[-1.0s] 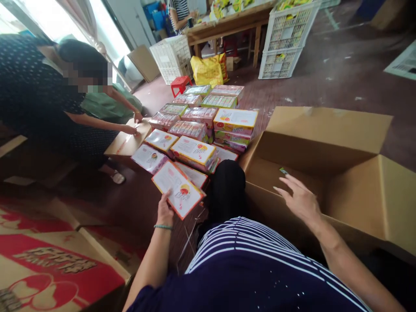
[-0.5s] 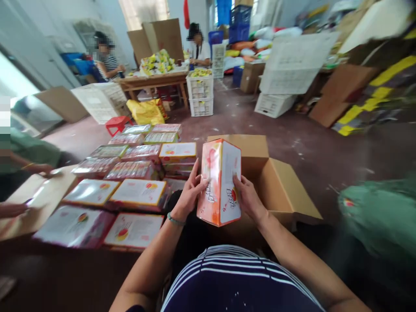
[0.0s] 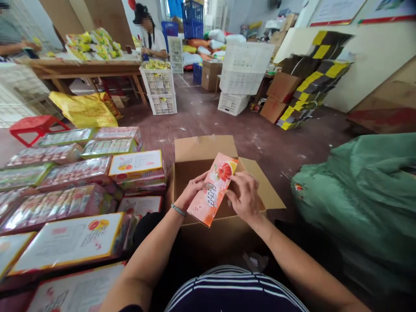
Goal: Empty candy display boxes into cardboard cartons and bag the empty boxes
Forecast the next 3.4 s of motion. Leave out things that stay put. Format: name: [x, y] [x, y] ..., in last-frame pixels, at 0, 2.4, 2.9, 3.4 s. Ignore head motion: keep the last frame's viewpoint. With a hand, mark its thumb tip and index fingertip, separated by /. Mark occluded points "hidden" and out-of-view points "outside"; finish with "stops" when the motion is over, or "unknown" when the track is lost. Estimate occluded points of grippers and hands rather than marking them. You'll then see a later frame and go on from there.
peach-pink candy display box: [213, 189] [205, 169] [214, 173] [216, 169]
left hand: [212, 187]/[215, 172] [189, 171]/[195, 169] [191, 161]/[198, 161] [178, 157]/[195, 159]
right hand: [222, 189]/[225, 178] [224, 178]/[230, 170] [228, 181]/[233, 167] [229, 182]/[242, 162]

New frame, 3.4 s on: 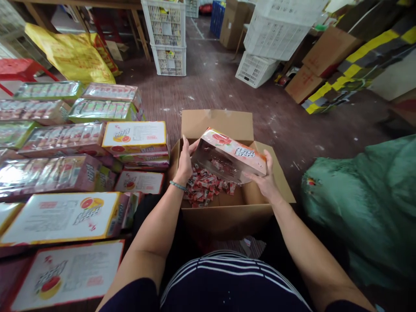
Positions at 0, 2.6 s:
peach-pink candy display box: [68, 276] [150, 231]
left hand: [185, 136]/[206, 140] [117, 257]/[137, 233]
right hand: [244, 173]/[262, 151] [252, 202]/[232, 199]

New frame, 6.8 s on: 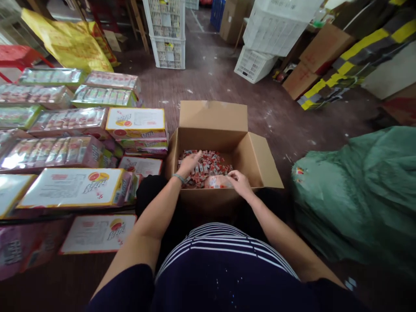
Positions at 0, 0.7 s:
right hand: [227, 177]/[227, 177] [212, 190]/[203, 174]

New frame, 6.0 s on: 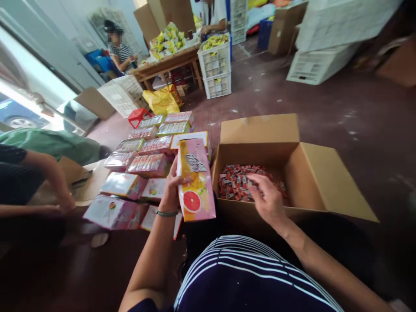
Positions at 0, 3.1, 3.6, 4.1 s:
yellow and pink grapefruit candy box: [196, 179] [401, 228] [346, 213] hidden
green and pink guava candy box: [155, 190] hidden hidden [210, 169]
right hand: [251, 187]/[246, 181] [373, 257]/[368, 262] [364, 259]/[355, 264] unknown

